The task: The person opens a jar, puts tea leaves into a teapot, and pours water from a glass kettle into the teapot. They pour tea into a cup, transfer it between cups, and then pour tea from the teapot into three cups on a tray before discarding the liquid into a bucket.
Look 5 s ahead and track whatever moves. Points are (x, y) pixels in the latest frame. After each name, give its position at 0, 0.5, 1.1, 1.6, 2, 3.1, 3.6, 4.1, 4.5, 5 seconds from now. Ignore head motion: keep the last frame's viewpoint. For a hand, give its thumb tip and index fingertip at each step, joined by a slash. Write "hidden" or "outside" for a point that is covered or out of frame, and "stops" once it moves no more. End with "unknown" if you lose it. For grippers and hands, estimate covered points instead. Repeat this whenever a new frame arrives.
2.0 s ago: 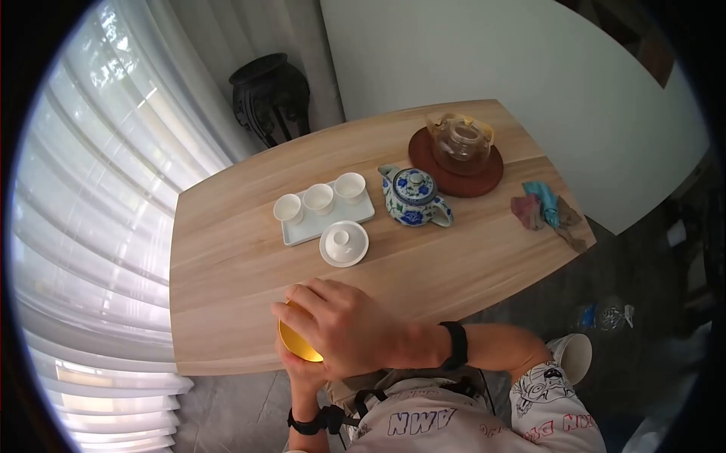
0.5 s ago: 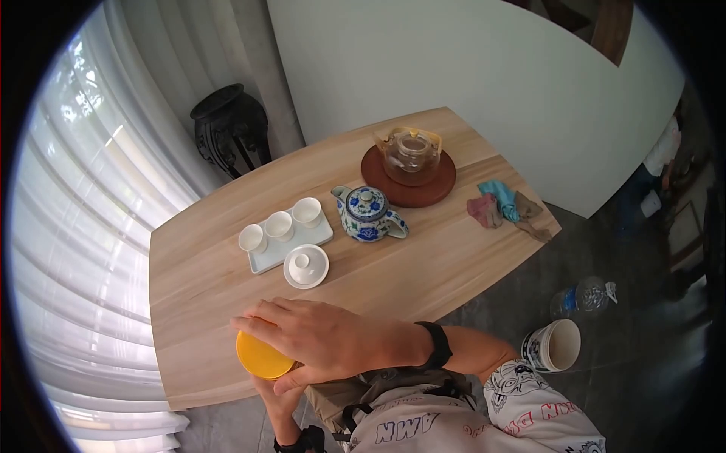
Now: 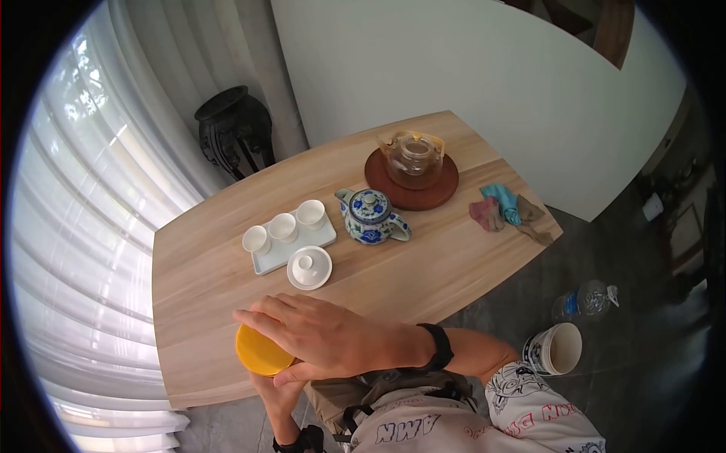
clear plastic tea jar: hidden hidden hidden hidden (284, 369) (267, 351) (268, 339) (247, 294) stops
round gold jar lid: (265, 347) (265, 345) (266, 343) (267, 344) (270, 344) (244, 326) (242, 313) (215, 269) stops
left hand: (310, 365)/(271, 338) (306, 361)/(266, 337) (307, 360)/(262, 334) (308, 358)/(261, 332) (313, 360)/(263, 330) (297, 347)/(256, 315) (297, 337)/(257, 305) (262, 296)/(228, 263) (259, 286)/(230, 259) (259, 290)/(233, 261)
right hand: (282, 375)/(245, 312) (280, 373)/(244, 306) (281, 373)/(243, 309) (278, 369)/(242, 310) (287, 372)/(246, 313) (272, 348)/(235, 302) (266, 340)/(235, 291) (232, 293)/(213, 252) stops

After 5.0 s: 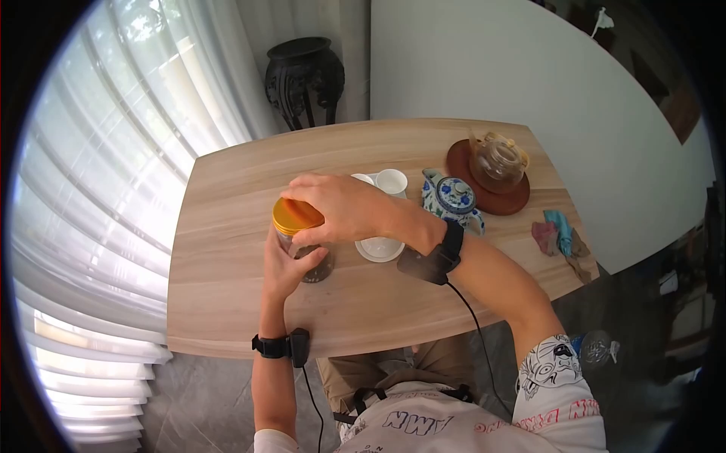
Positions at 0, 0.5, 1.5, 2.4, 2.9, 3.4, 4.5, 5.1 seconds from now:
round gold jar lid: (298, 214) (298, 213) (395, 189) (515, 262) stops
blue floral teapot lid: (456, 193) (456, 193) (456, 193) (456, 193) (454, 192) (472, 253) (469, 264) (469, 264)
left hand: (324, 249)/(300, 210) (328, 250)/(302, 213) (331, 275)/(304, 214) (334, 273)/(301, 212) (330, 298)/(306, 268) (345, 292)/(340, 285) (265, 246)/(240, 230) (298, 256)/(267, 232)
right hand: (299, 243)/(288, 199) (283, 243)/(296, 196) (413, 152)/(358, 178) (500, 224)/(508, 216) (456, 190)/(466, 183) (474, 259)/(481, 246) (443, 330)/(449, 327) (538, 356)/(537, 357)

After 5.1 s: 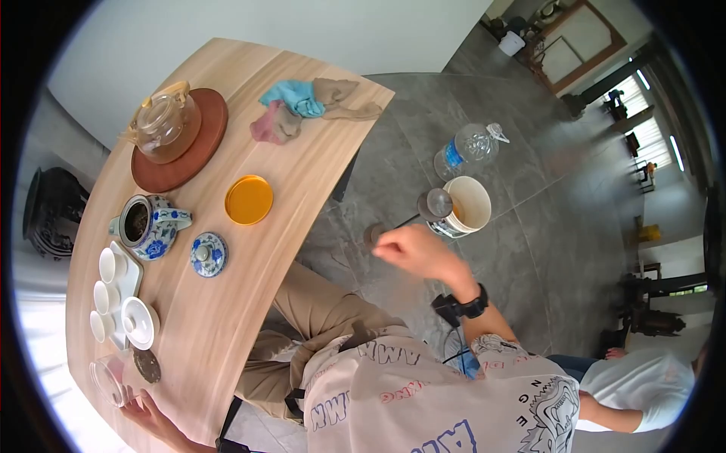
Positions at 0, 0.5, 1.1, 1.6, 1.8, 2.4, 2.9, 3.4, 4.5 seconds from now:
clear plastic tea jar: (125, 374) (124, 374) (123, 372) (123, 373) (122, 372) (122, 371) (121, 379) (128, 409) (130, 420)
left hand: (136, 389)/(115, 392) (129, 378)/(106, 384) (126, 374)/(107, 374) (126, 374)/(107, 372) (125, 374)/(107, 372) (127, 374)/(107, 371) (140, 373)/(109, 381) (146, 397)/(108, 412) (157, 409)/(116, 411)
right hand: (380, 253)/(383, 251) (269, 296)/(268, 291) (221, 352)/(223, 347) (219, 350)/(221, 347) (219, 348)/(222, 346) (219, 347)/(222, 344) (208, 361)/(206, 358) (143, 393)/(140, 388) (166, 402)/(149, 409)

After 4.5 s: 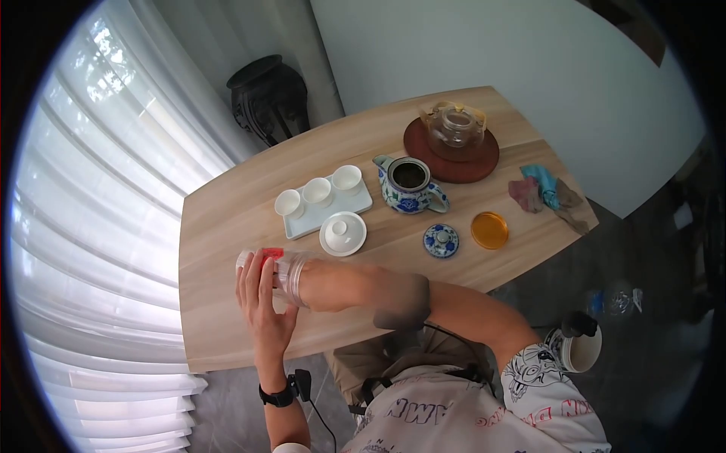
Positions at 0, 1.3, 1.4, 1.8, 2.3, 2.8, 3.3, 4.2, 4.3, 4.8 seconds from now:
clear plastic tea jar: (273, 274) (284, 277) (283, 275) (291, 270) (298, 272) (295, 274) (305, 282) (292, 287) (287, 286) (296, 286)
blue floral teapot lid: (441, 240) (441, 240) (441, 240) (441, 240) (441, 240) (441, 240) (440, 240) (402, 248) (418, 246) (427, 240)
left hand: (297, 292)/(269, 257) (311, 297)/(260, 260) (313, 295)/(261, 258) (319, 290)/(268, 253) (321, 292)/(274, 255) (321, 295)/(271, 259) (330, 302)/(281, 265) (321, 307)/(271, 272) (316, 307)/(265, 272) (322, 304)/(271, 270)
right hand: (305, 296)/(280, 286) (375, 189)/(373, 189) (394, 168)/(393, 167) (407, 160)/(405, 160) (408, 164)/(403, 161) (416, 170)/(413, 158) (440, 247)/(442, 232) (407, 255)/(408, 234) (420, 252)/(423, 237) (458, 238)/(464, 207)

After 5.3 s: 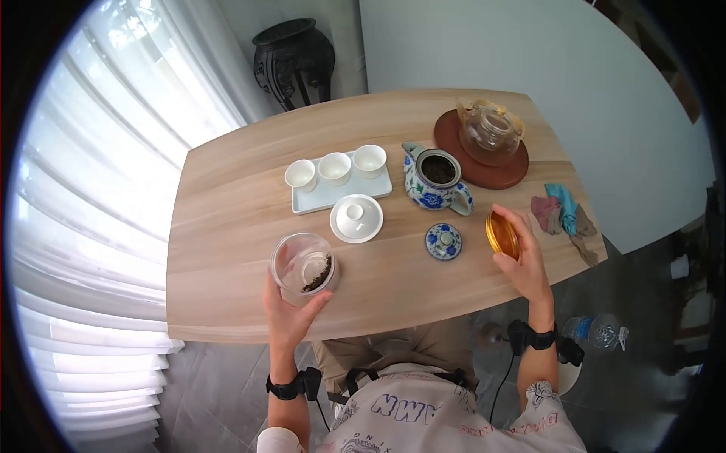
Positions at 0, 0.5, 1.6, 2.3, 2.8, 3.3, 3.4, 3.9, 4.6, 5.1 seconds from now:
clear plastic tea jar: (305, 267) (300, 266) (286, 290) (289, 289) (245, 249) (213, 222) stops
round gold jar lid: (503, 237) (319, 243) (253, 276) (254, 271) (229, 236) (192, 208) stops
blue floral teapot lid: (444, 241) (444, 241) (444, 241) (444, 241) (444, 241) (443, 241) (443, 240) (482, 177) (412, 240) (414, 239)
left hand: (332, 293)/(283, 247) (326, 293)/(278, 248) (314, 292)/(287, 254) (314, 288)/(286, 255) (270, 262)/(233, 238) (224, 224)/(195, 209) (223, 232)/(192, 220) (324, 281)/(303, 255) stops
right hand: (490, 257)/(496, 204) (370, 255)/(342, 175) (275, 300)/(255, 255) (269, 294)/(257, 236) (308, 282)/(302, 216) (445, 248)/(450, 233) (445, 247)/(450, 232) (485, 181)/(494, 169) (414, 246)/(420, 231) (523, 111)/(520, 119)

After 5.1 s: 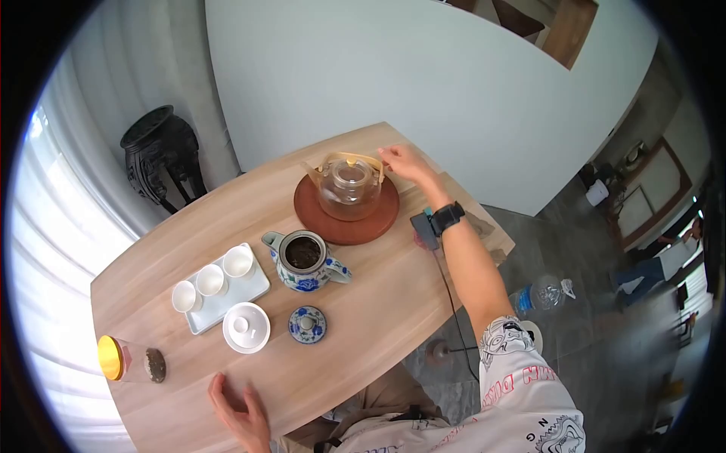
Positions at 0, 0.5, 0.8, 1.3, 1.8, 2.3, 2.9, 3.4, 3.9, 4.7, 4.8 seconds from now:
glass kettle with bamboo handle: (348, 188) (349, 189) (354, 186) (382, 204) (385, 235) (381, 234) (376, 228) (371, 226) (367, 225) stops
left hand: (244, 390)/(221, 376) (244, 392)/(223, 375) (244, 392)/(224, 374) (317, 364)/(290, 324) (421, 284)/(397, 228) (412, 278)/(385, 227) (398, 273)/(368, 223) (394, 272)/(359, 222) (389, 270)/(350, 221) unknown
right hand: (377, 149)/(378, 157) (340, 139)/(346, 152) (341, 138)/(350, 152) (363, 144)/(377, 160) (354, 191)/(371, 202) (338, 203)/(350, 205) (320, 207)/(333, 205) (306, 213)/(326, 206) (300, 215)/(318, 204) (290, 221)/(313, 205) (290, 221)/(314, 205)

